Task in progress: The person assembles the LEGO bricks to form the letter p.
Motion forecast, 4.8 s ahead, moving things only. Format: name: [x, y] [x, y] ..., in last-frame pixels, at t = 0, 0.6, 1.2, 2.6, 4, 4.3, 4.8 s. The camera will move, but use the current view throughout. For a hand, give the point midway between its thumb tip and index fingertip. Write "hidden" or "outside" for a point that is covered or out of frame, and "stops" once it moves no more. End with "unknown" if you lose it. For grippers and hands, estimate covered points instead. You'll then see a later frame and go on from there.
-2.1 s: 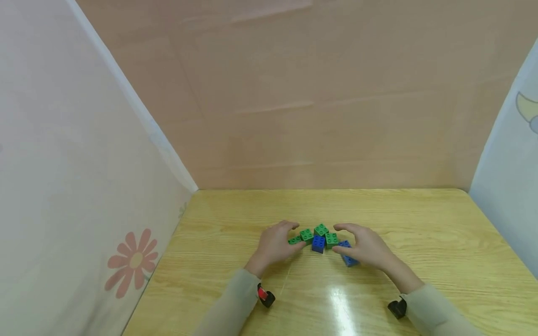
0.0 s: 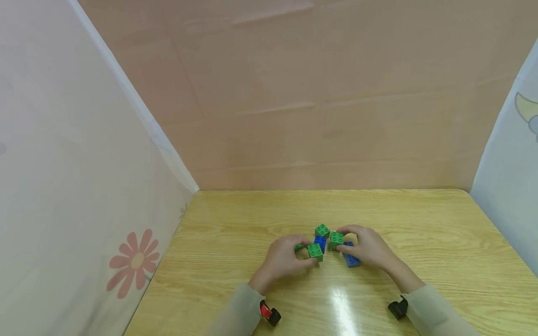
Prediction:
green square brick: [315, 252] [322, 271] [321, 273] [322, 278] stops
green square brick: [336, 240] [338, 244] [334, 251] [322, 266] stops
left hand: [320, 256] [328, 274] stops
right hand: [343, 243] [344, 247] [339, 255] [327, 270] stops

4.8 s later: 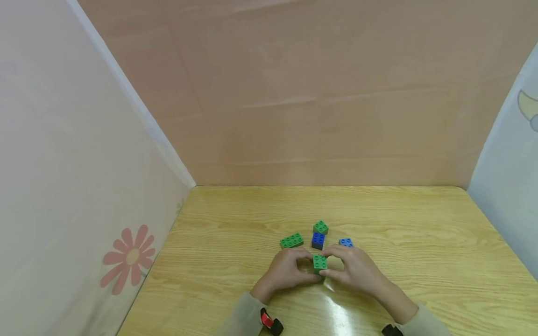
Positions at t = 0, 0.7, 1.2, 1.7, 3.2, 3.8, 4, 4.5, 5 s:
right hand: [324, 268] [324, 269] [333, 264] [345, 253] [353, 255] [354, 256] [355, 255] [357, 251] [356, 250]

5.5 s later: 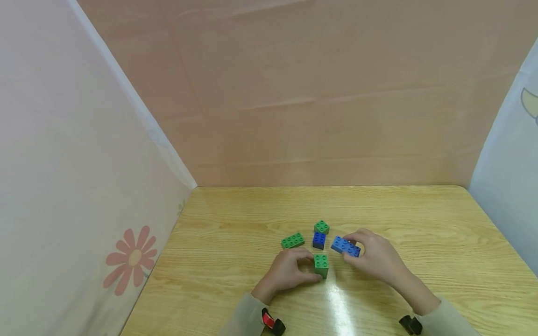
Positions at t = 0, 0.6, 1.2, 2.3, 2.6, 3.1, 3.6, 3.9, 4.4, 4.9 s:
light blue long brick: [346, 247] [335, 257] [331, 259] stops
right hand: [349, 251] [337, 261] [333, 263] [327, 265] stops

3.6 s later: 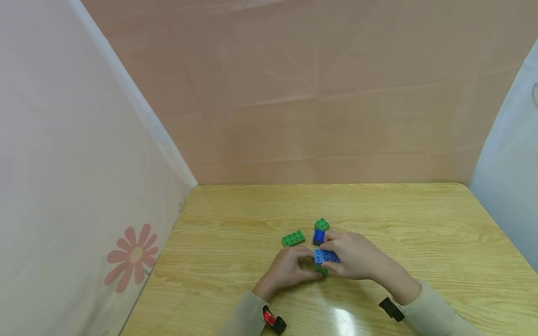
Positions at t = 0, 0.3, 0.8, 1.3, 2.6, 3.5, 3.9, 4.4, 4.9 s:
right hand: [326, 263] [327, 262] [327, 262] [328, 263] [328, 263] [334, 238] [333, 229] [330, 226] [327, 227]

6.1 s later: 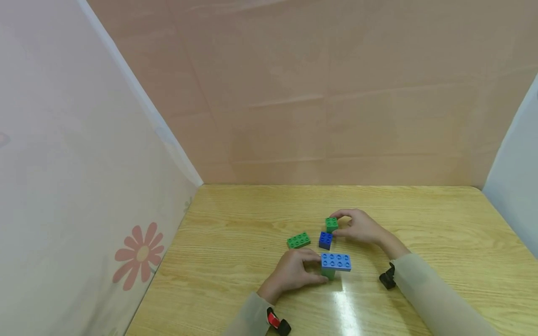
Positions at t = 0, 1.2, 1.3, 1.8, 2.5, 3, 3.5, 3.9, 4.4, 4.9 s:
green square brick: [331, 225] [336, 227] [335, 230] [333, 240] [330, 251] stops
right hand: [336, 229] [340, 232] [340, 235] [338, 245] [334, 258] stops

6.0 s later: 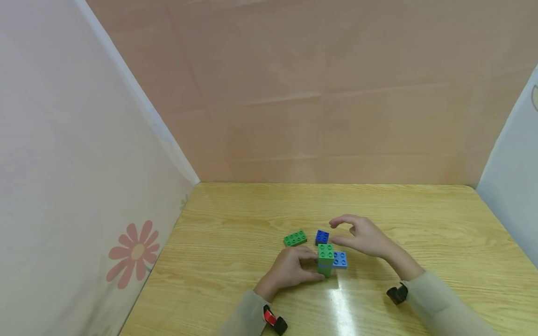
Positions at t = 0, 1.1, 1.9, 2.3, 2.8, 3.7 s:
dark blue square brick: [322, 237] [322, 237] [325, 233] [330, 230] [337, 232] [350, 251]
right hand: [336, 234] [328, 243] [329, 237] [334, 232] [341, 236] [354, 255]

